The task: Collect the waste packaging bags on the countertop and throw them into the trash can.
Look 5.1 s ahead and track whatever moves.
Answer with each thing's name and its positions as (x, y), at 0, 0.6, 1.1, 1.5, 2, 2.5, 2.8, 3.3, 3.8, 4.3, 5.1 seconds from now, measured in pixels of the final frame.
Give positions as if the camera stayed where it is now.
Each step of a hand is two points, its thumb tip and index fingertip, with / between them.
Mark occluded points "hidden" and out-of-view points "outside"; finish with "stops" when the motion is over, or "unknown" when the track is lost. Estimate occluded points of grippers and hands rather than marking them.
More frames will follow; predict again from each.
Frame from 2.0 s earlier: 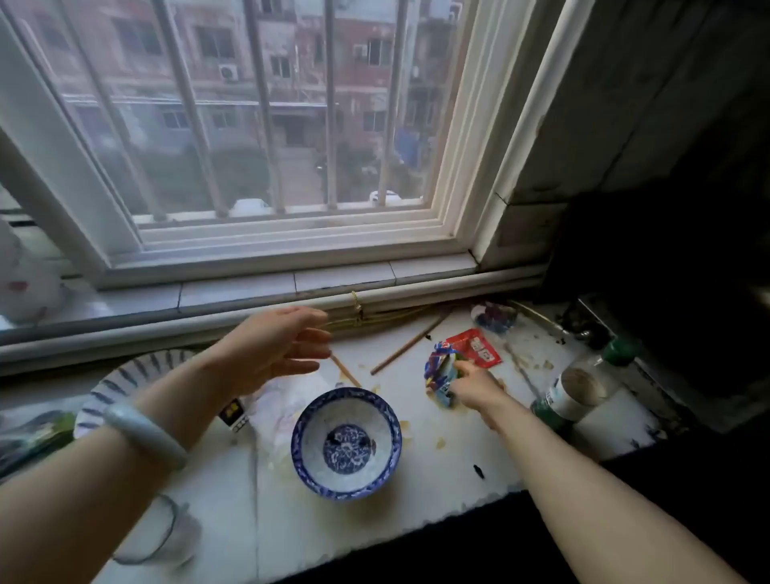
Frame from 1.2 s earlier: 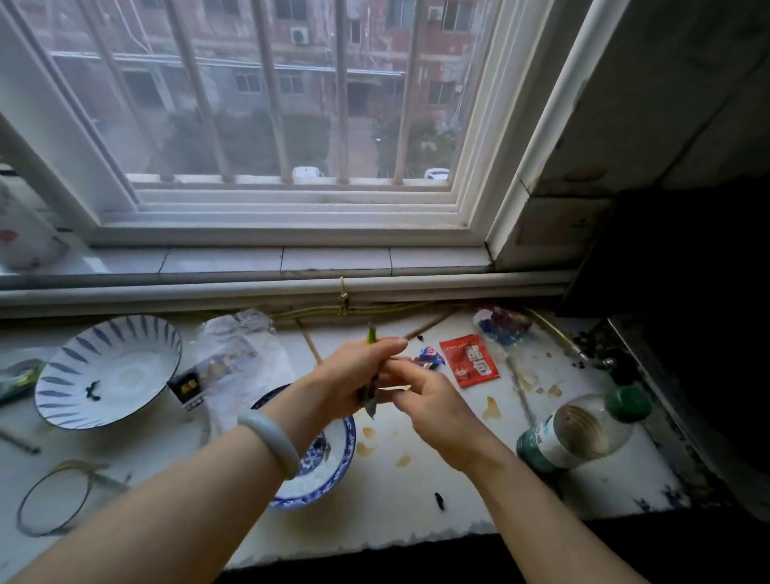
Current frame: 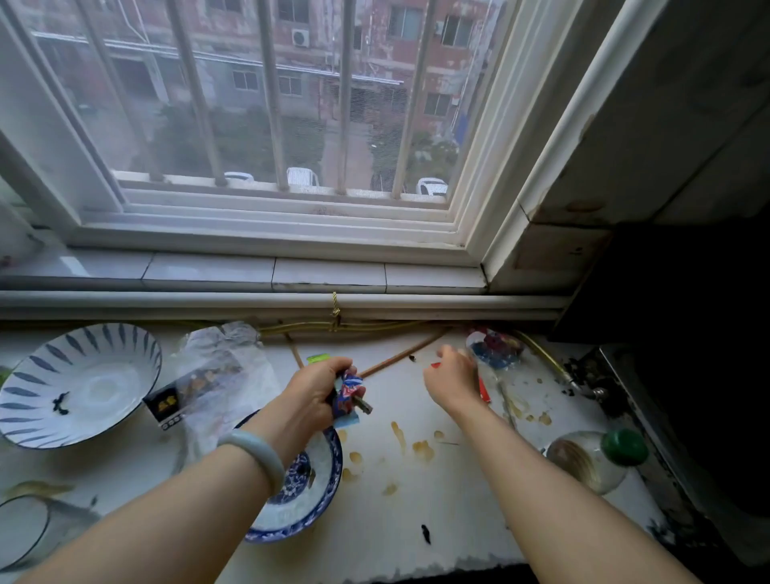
blue multicolored snack wrapper: (348, 395) (346, 400) (336, 388) (328, 386) (262, 371) outside outside outside outside outside outside
red square sachet with white label: (480, 387) (426, 355) (353, 352) (352, 350) (291, 318) outside outside outside outside outside hidden
round clear printed plastic wrapper: (494, 348) (494, 348) (494, 348) (487, 341) (331, 326) outside outside outside outside hidden hidden
large clear bag with black label: (217, 379) (217, 379) (217, 379) (217, 379) (217, 379) (217, 379) (192, 379) (233, 375) (91, 289) outside outside
left hand: (355, 365)/(356, 373) (368, 359)/(361, 379) (356, 356)/(352, 361) (352, 353)/(348, 360) (287, 325)/(297, 332) outside outside outside outside outside outside
right hand: (434, 367)/(439, 354) (429, 369)/(426, 374) (445, 368)/(441, 355) (452, 380)/(475, 351) (303, 414)/(285, 340) (216, 364)/(246, 329) (144, 443)/(193, 347) (200, 396)/(204, 366) (91, 293)/(83, 253) outside outside

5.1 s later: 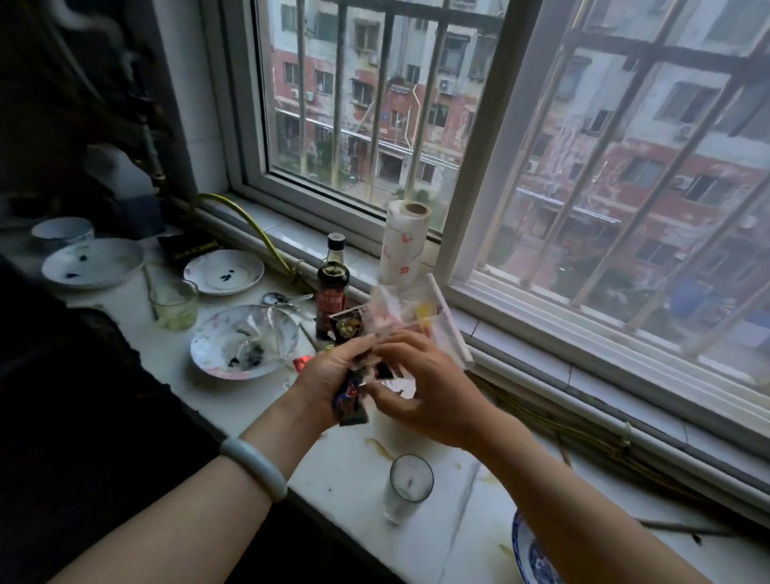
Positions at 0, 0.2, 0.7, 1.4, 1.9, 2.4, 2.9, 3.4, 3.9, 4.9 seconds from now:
blue multicolored snack wrapper: (350, 401) (301, 398) (207, 415) (126, 402) (126, 347) (169, 330) (158, 326) (148, 329) (144, 335) (73, 384)
large clear bag with black label: (399, 325) (341, 323) (239, 332) (172, 320) (175, 280) (210, 267) (196, 261) (179, 261) (176, 268) (107, 305)
narrow blue and green wrapper: (362, 363) (362, 363) (362, 363) (339, 359) (336, 362) (381, 368) (363, 359) (310, 365) (307, 365) (234, 287)
shiny red foil wrapper: (302, 364) (302, 364) (302, 364) (302, 364) (302, 364) (302, 364) (302, 364) (306, 378) (312, 384) (207, 309)
left hand: (381, 336)/(397, 335) (321, 340)/(337, 335) (214, 354)/(230, 357) (143, 334)/(149, 338) (150, 289)/(154, 293) (188, 272)/(194, 279) (178, 271)/(182, 273) (160, 270)/(167, 276) (157, 275)/(165, 282) (78, 314)/(85, 325)
right hand: (367, 389)/(364, 352) (401, 350)/(405, 336) (406, 345)/(402, 329) (349, 359)/(345, 351) (340, 364)/(336, 353) (386, 346)/(381, 347) (370, 358)/(371, 357) (304, 374)/(320, 363) (314, 365)/(314, 366) (211, 303)/(200, 287)

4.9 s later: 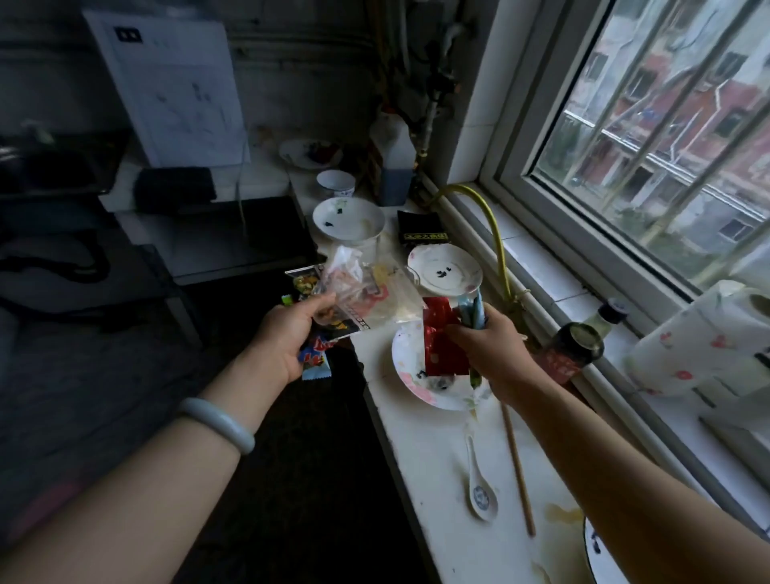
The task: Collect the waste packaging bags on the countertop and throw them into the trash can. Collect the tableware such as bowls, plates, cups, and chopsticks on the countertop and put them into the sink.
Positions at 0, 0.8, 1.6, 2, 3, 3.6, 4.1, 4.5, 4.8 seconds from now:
blue multicolored snack wrapper: (313, 358) outside outside outside hidden hidden hidden hidden hidden
large clear bag with black label: (361, 293) outside outside outside hidden hidden hidden hidden hidden
narrow blue and green wrapper: (476, 323) (167, 342) outside outside hidden hidden hidden hidden hidden
shiny red foil wrapper: (443, 337) (148, 374) outside outside hidden hidden hidden hidden hidden
left hand: (340, 295)/(338, 304) outside outside outside (48, 522)/(53, 525) (11, 508)/(19, 511) outside outside (97, 301)/(90, 298)
right hand: (448, 332)/(447, 313) (141, 368)/(132, 353) outside outside (60, 527)/(45, 523) (22, 507)/(15, 505) outside (28, 333)/(26, 323) (140, 294)/(147, 284)

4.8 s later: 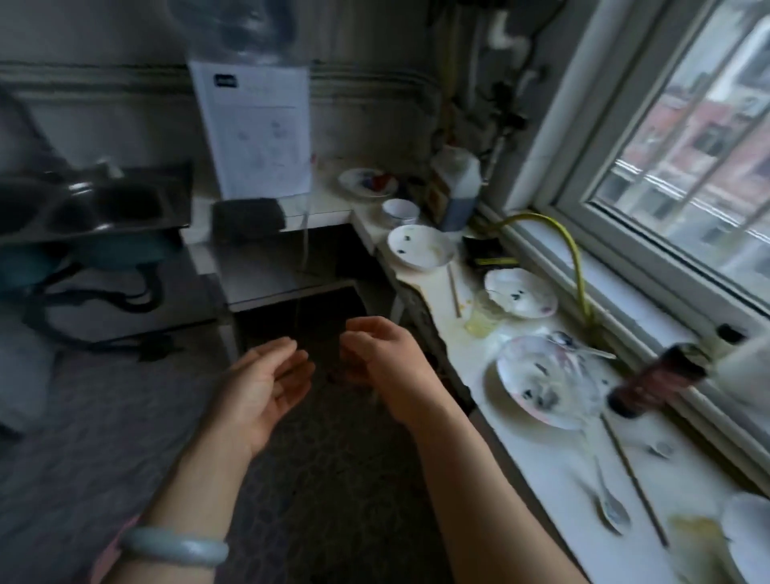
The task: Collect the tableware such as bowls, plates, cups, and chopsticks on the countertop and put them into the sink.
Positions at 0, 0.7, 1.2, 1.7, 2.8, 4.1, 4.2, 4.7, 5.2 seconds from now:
crumpled clear plastic wrapper: (565, 385) (565, 385) (574, 371) (584, 320) (366, 234) (396, 223) (398, 224) (397, 219) (366, 214)
black packaging bag with yellow lettering: (487, 252) (487, 252) (487, 252) (487, 252) (487, 252) (478, 233) (482, 223) (430, 197) (383, 199)
left hand: (297, 344)/(294, 341) (469, 333)/(470, 332) (499, 311)/(499, 312) (521, 293)/(517, 296) (378, 219)/(385, 226) (407, 209)/(411, 215) (408, 210)/(413, 216) (407, 198)/(414, 205) (382, 205)/(387, 208)
right hand: (340, 336)/(339, 325) (566, 392)/(567, 373) (576, 389)/(575, 381) (592, 329)/(593, 323) (421, 234)/(419, 228) (489, 254)/(485, 249) (485, 242)/(487, 238) (461, 176)/(449, 175) (417, 178)/(404, 187)

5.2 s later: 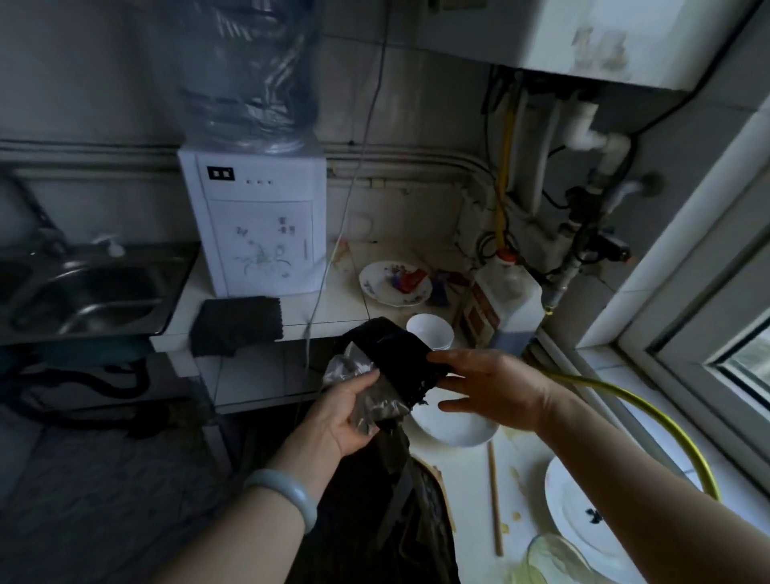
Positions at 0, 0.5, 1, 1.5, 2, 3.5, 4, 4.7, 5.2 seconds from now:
crumpled clear plastic wrapper: (363, 385) (341, 359) (296, 303) (317, 292) (344, 271) (360, 273) (363, 278) (360, 269) (357, 264)
black packaging bag with yellow lettering: (395, 356) (355, 330) (325, 288) (342, 286) (366, 268) (381, 270) (381, 275) (380, 270) (377, 264)
small red snack packet: (410, 281) (410, 281) (410, 281) (410, 281) (400, 281) (372, 261) (376, 275) (374, 269) (371, 264)
dark red wrapper: (454, 279) (454, 279) (454, 279) (454, 279) (454, 279) (454, 279) (445, 275) (449, 285) (447, 296)
left hand: (388, 378)/(395, 382) (358, 354)/(357, 350) (314, 300)/(317, 302) (332, 287)/(329, 291) (356, 267)/(357, 268) (374, 260)/(379, 271) (372, 270)/(372, 276) (372, 263)/(372, 265) (368, 257)/(367, 258)
right hand: (442, 363)/(424, 357) (401, 336)/(392, 331) (375, 283)/(379, 281) (404, 293)/(405, 294) (393, 282)/(392, 267) (374, 271)/(374, 262) (427, 264)/(434, 267) (445, 265)/(450, 268) (435, 274)/(444, 269)

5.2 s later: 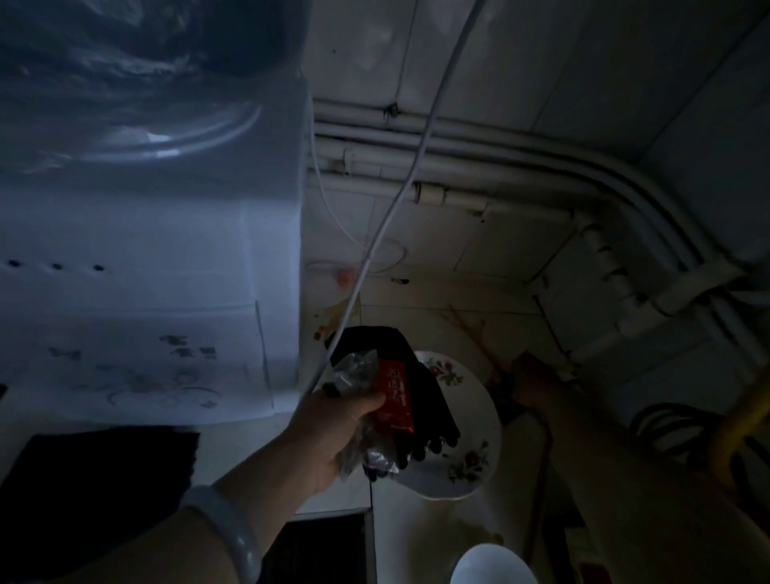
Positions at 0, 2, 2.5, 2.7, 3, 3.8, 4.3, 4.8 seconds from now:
crumpled clear plastic wrapper: (362, 409) (367, 395) (363, 393) (357, 398) (347, 402) (354, 396) (358, 398) (321, 533)
black packaging bag with yellow lettering: (405, 394) (410, 379) (407, 377) (402, 382) (390, 385) (389, 385) (395, 388) (378, 517)
small red snack packet: (392, 395) (398, 381) (395, 381) (391, 386) (379, 388) (375, 382) (381, 386) (353, 535)
dark red wrapper: (505, 383) hidden hidden (514, 390) (515, 343) hidden hidden (470, 359)
small blue wrapper: (507, 403) hidden hidden (519, 401) (501, 346) (406, 302) (346, 274) (415, 370)
small orange-red and clear wrapper: (345, 278) (345, 278) (345, 278) (345, 278) (345, 278) (366, 268) (380, 262) (458, 391)
left hand: (389, 401)/(388, 388) (396, 386)/(396, 377) (393, 386)/(394, 376) (389, 390)/(388, 378) (374, 393)/(374, 381) (375, 386)/(367, 376) (379, 390)/(372, 382) (350, 534)/(358, 523)

